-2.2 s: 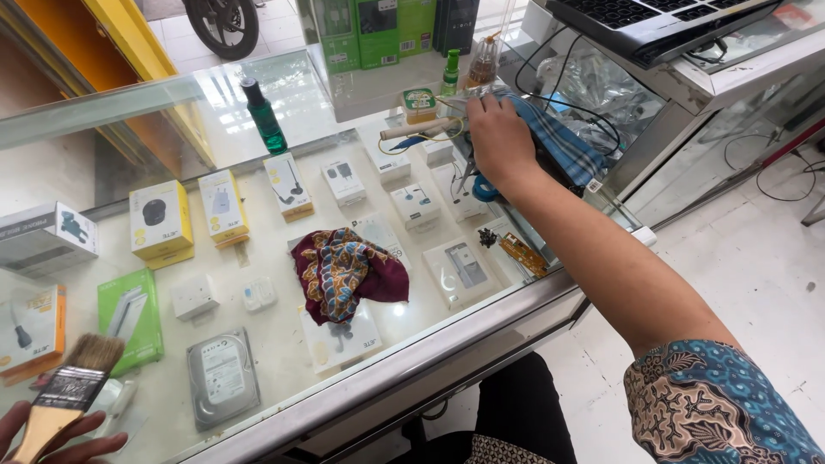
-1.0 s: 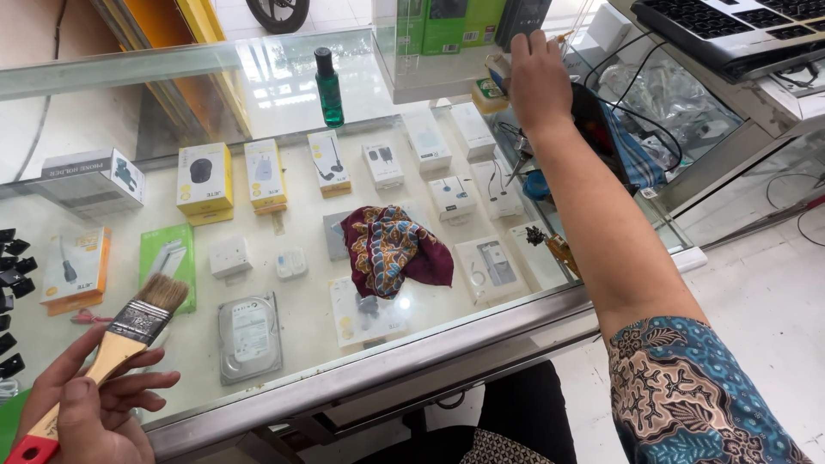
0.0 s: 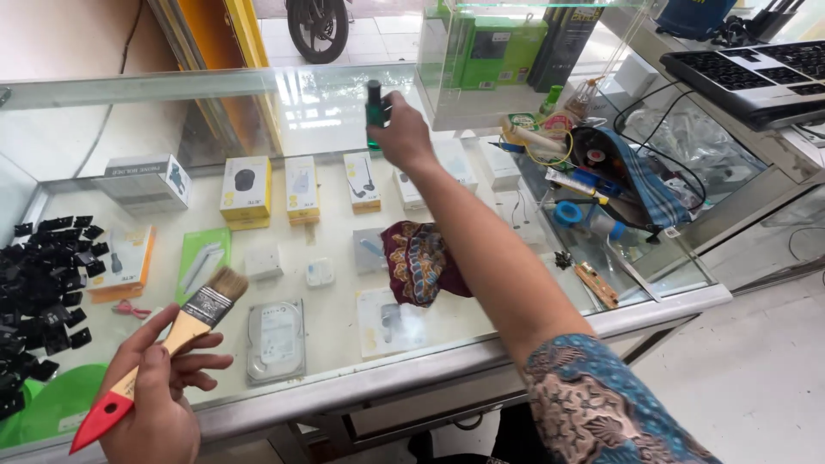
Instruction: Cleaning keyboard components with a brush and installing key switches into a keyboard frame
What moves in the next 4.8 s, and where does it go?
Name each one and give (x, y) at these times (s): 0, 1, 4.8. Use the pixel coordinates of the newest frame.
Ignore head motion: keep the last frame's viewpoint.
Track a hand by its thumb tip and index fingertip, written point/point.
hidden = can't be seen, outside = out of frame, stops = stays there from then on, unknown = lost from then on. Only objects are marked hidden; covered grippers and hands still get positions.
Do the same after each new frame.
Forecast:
paintbrush with red-tipped wooden handle: (171, 345) (181, 330) (172, 331)
dark green spray bottle with black cap: (375, 116) (503, 125) (503, 125)
left hand: (155, 349)/(173, 308) (158, 343)/(172, 313) (155, 375)/(187, 352)
right hand: (372, 127)/(381, 106) (638, 175)/(631, 154) (696, 274)/(693, 264)

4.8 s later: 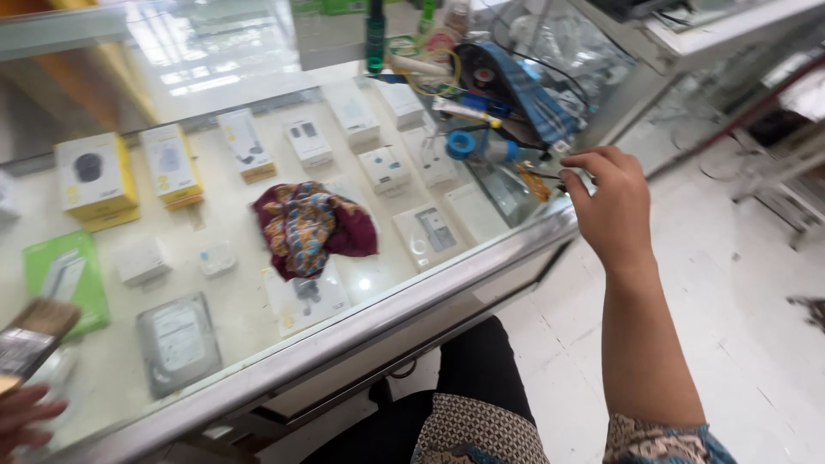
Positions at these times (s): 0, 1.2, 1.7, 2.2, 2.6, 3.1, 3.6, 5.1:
paintbrush with red-tipped wooden handle: (19, 354) outside outside outside outside outside outside outside
maroon batik cloth: (312, 227) (316, 92) (180, 158) (252, 75) (109, 319) (422, 217) (506, 233) (371, 111)
left hand: (10, 408)/(54, 373) outside outside outside outside outside outside outside
right hand: (567, 172)/(564, 162) (321, 76)/(336, 58) (223, 184)/(182, 179) (276, 60)/(253, 45) (205, 344)/(117, 365) (480, 215)/(452, 179) (468, 236)/(495, 196) (321, 134)/(359, 97)

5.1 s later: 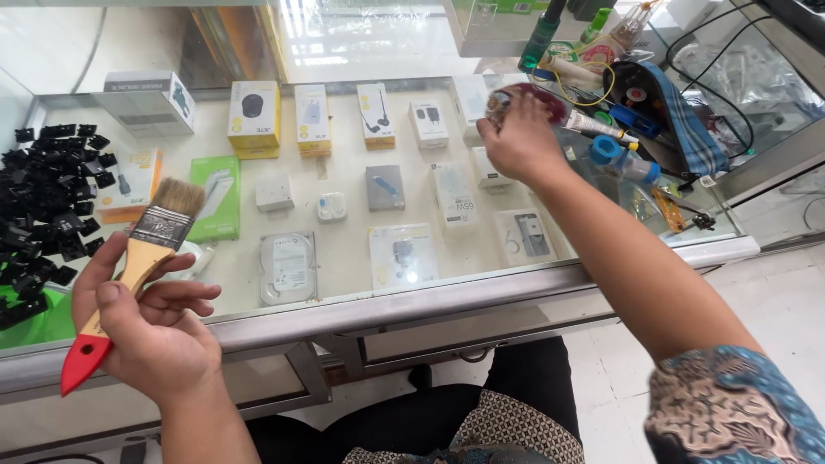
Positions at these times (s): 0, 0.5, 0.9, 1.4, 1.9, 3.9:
paintbrush with red-tipped wooden handle: (139, 268) (128, 263) (149, 306) (300, 346) (518, 378) hidden
maroon batik cloth: (526, 106) (397, 363) (514, 169) (398, 409) (466, 384) (540, 163)
left hand: (115, 288)/(124, 239) (101, 278)/(121, 233) (147, 315)/(135, 285) (276, 374)/(274, 355) (469, 418)/(423, 381) (516, 184)/(531, 183)
right hand: (479, 117)/(518, 90) (423, 316)/(403, 334) (499, 209)/(495, 174) (400, 354)/(367, 353) (523, 333)/(442, 318) unknown

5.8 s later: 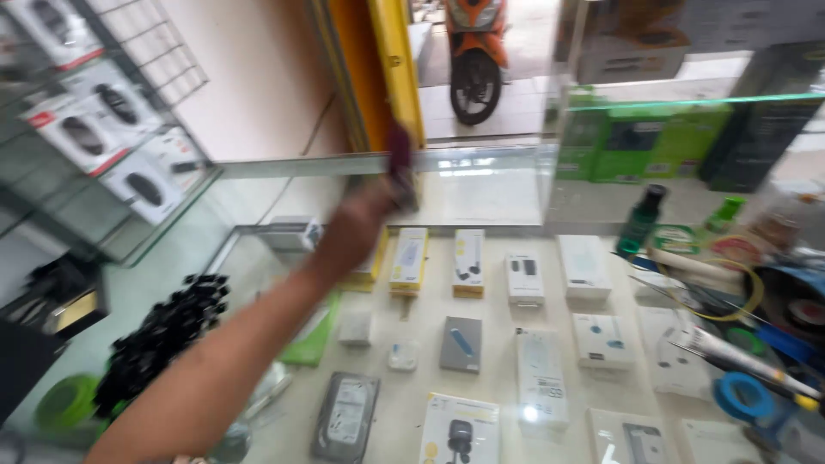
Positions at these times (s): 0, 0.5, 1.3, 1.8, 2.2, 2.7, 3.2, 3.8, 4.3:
maroon batik cloth: (401, 170) (357, 342) (270, 201) outside (330, 379) outside outside outside outside
left hand: (374, 218)/(386, 210) (302, 409)/(327, 347) (264, 188)/(253, 184) outside (313, 449)/(357, 397) outside outside outside outside

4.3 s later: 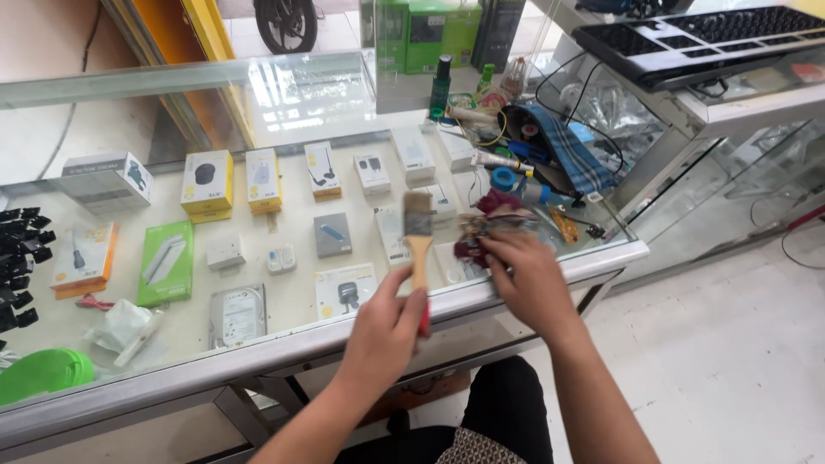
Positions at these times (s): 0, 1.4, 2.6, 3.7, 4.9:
paintbrush with red-tipped wooden handle: (419, 258) (458, 176) (469, 187) stops
maroon batik cloth: (492, 227) (479, 194) stops
black keyboard frame: (703, 39) (703, 39) (705, 36) (734, 51) outside
left hand: (424, 294)/(421, 273) (284, 316)/(290, 311) (267, 310)/(280, 314) (602, 119)/(615, 92) outside
right hand: (489, 258)/(477, 239) (466, 208)/(473, 200) (643, 73)/(622, 75) (714, 103)/(648, 98) (723, 106)/(652, 120)

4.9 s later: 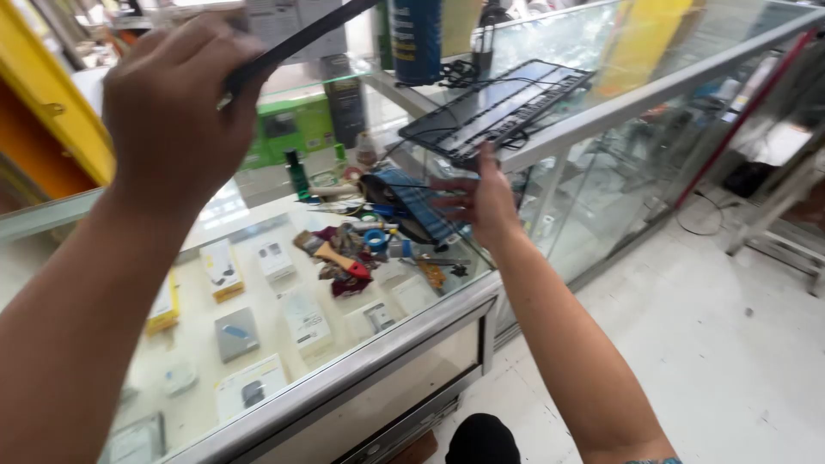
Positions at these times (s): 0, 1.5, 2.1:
black keyboard frame: (299, 41) (75, 450) (275, 346)
left hand: (283, 60)/(261, 58) outside outside
right hand: (488, 147)/(454, 166) outside (394, 322)/(385, 315)

